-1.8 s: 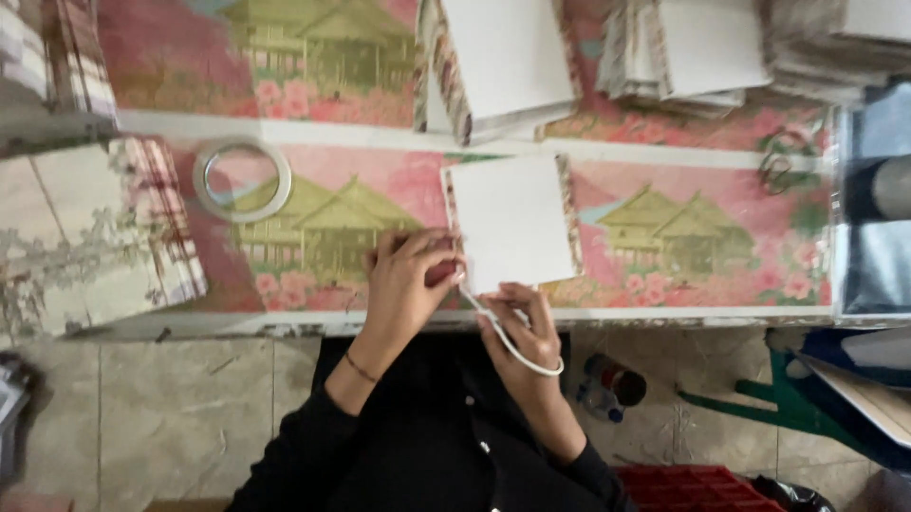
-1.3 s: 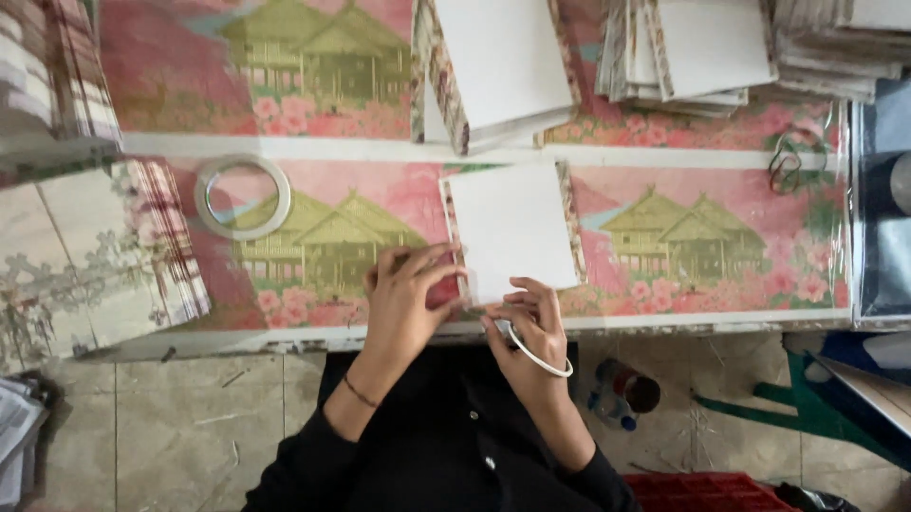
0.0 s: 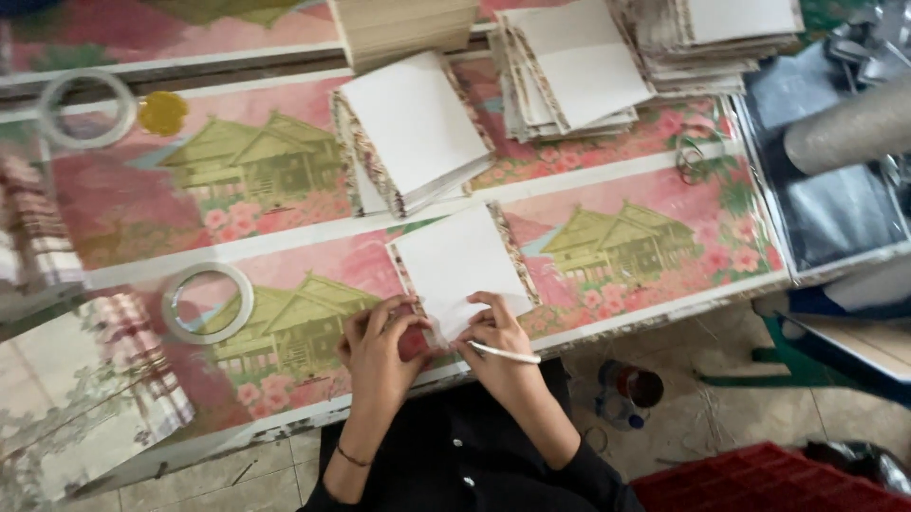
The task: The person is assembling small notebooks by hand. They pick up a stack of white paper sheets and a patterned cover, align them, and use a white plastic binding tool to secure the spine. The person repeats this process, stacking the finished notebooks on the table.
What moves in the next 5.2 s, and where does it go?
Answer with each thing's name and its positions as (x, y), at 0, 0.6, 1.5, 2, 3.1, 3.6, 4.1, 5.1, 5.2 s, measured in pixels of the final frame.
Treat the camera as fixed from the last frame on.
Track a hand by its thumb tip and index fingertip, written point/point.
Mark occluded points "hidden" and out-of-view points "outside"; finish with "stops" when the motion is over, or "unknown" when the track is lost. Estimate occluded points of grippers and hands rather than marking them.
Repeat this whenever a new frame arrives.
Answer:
white card with patterned edges: (461, 272) (461, 272) (463, 277) (492, 295) (495, 273) (494, 271) (490, 272) (477, 276) (473, 277)
thin white tape roll: (504, 353) (589, 307) (578, 311) (536, 391) (533, 372) (528, 359) (576, 340) (588, 335) (581, 342)
left hand: (435, 355)/(424, 328) (437, 353)/(428, 337) (439, 352)/(426, 337) (444, 335)/(432, 315) (467, 347)/(458, 323) (462, 348)/(452, 334) (468, 351)/(455, 334) (440, 348)/(425, 327) (437, 341)/(421, 317)
right hand: (456, 343)/(461, 340) (542, 300)/(549, 303) (543, 309)/(547, 307) (495, 380)/(501, 376) (486, 347)/(492, 343) (485, 341)/(490, 341) (527, 325)/(529, 320) (546, 317)/(556, 317) (543, 320)/(548, 319)

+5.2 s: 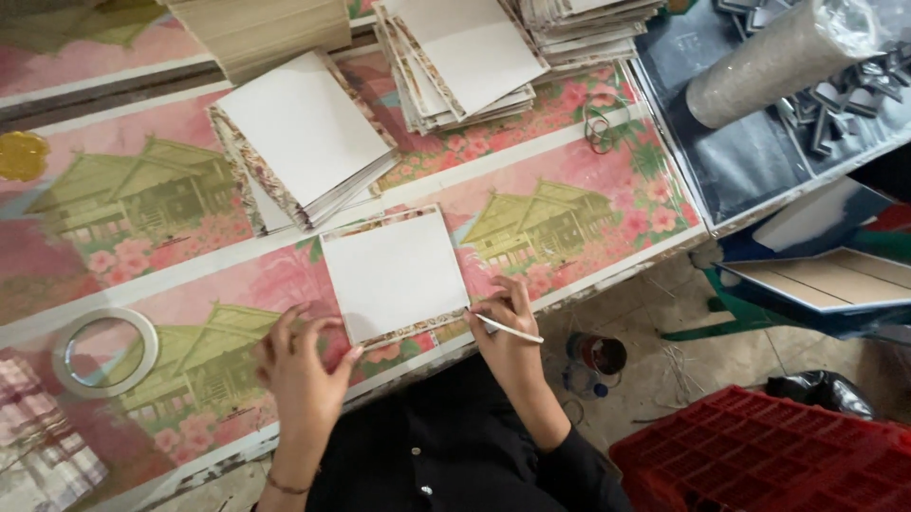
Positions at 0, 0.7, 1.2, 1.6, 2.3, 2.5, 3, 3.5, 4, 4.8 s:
white card with patterned edges: (394, 279) (394, 274) (441, 331) (499, 152) (445, 64) stops
white card with patterned edges: (303, 129) (303, 129) (303, 129) (299, 128) (349, 238) (361, 274) (360, 290) (362, 297) (372, 292) (375, 290)
thin white tape roll: (508, 327) (522, 359) (539, 381) (596, 225) (512, 275) (469, 331) (448, 362) (453, 355) (432, 355) (420, 371)
left hand: (365, 350)/(343, 329) (465, 319)/(442, 282) (483, 414)/(483, 346) (367, 232)/(331, 186) (342, 308)/(353, 285) (365, 349)/(367, 322) (383, 362)/(375, 361) (354, 361)/(351, 345) (345, 361)/(336, 356) (358, 377)/(341, 355)
right hand: (468, 311)/(474, 310) (481, 328)/(484, 327) (493, 361)/(509, 346) (550, 197)/(579, 180) (465, 249)/(465, 245) (416, 316)/(415, 312) (390, 353)/(388, 351) (393, 343)/(399, 340) (381, 360)/(385, 354) (370, 373)/(377, 369)

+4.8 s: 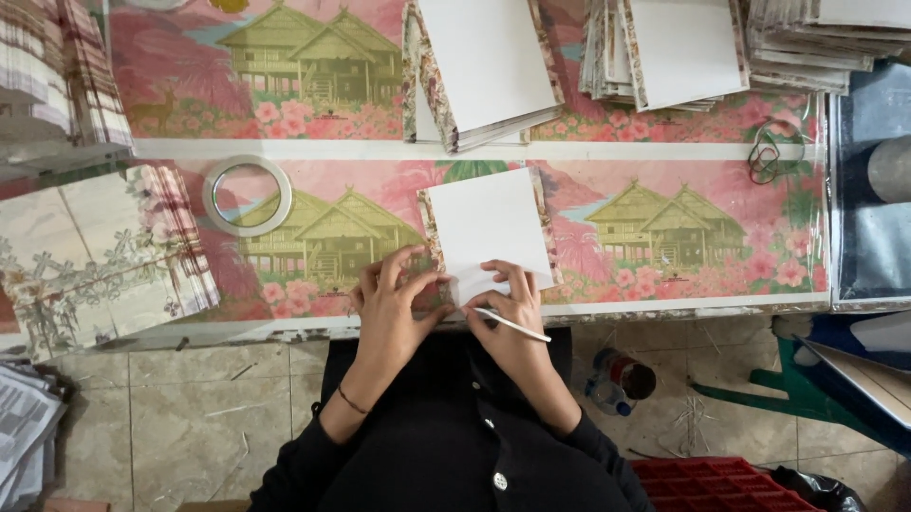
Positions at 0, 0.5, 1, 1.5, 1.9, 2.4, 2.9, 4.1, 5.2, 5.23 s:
white card with patterned edges: (490, 235) (488, 239) (487, 240) (493, 259) (520, 240) (522, 244) (521, 239) (520, 241) (530, 237) (531, 237)
thin white tape roll: (512, 324) (608, 307) (598, 310) (542, 356) (509, 339) (533, 347) (535, 329) (627, 326) (547, 353) (548, 353)
left hand: (453, 308)/(444, 282) (452, 310)/(443, 283) (447, 316)/(444, 286) (435, 290)/(418, 252) (466, 295)/(463, 281) (471, 307)/(465, 284) (479, 308)/(468, 282) (474, 307)/(464, 280) (488, 307)/(478, 277) (488, 308)/(479, 277)
right hand: (465, 309)/(473, 307) (552, 283)/(564, 279) (564, 283)/(567, 286) (509, 336)/(512, 333) (475, 314)/(482, 306) (490, 317)/(499, 315) (489, 301)/(501, 302) (580, 295)/(586, 294) (504, 322)/(511, 315) (505, 320)/(512, 315)

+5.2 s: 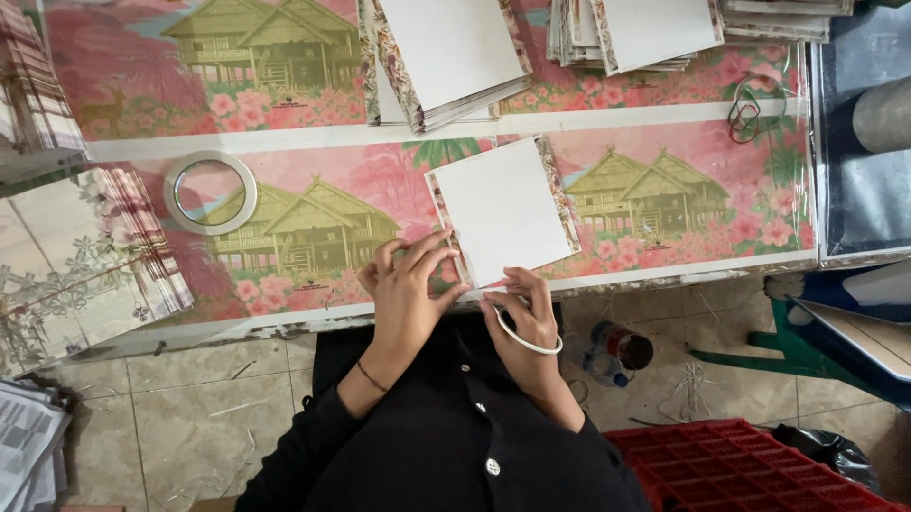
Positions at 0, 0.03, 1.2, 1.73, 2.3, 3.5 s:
thin white tape roll: (527, 329) (527, 329) (601, 277) (631, 266) (560, 312) (536, 310)
left hand: (466, 287)/(454, 257) (466, 287)/(454, 257) (469, 290)/(456, 252) (469, 291)/(454, 254) (416, 247)/(397, 225) (465, 277)/(453, 240)
right hand: (482, 301)/(488, 293) (482, 298)/(489, 293) (550, 260)/(560, 255) (590, 252)/(594, 244) (528, 298)/(530, 297) (490, 285)/(492, 285)

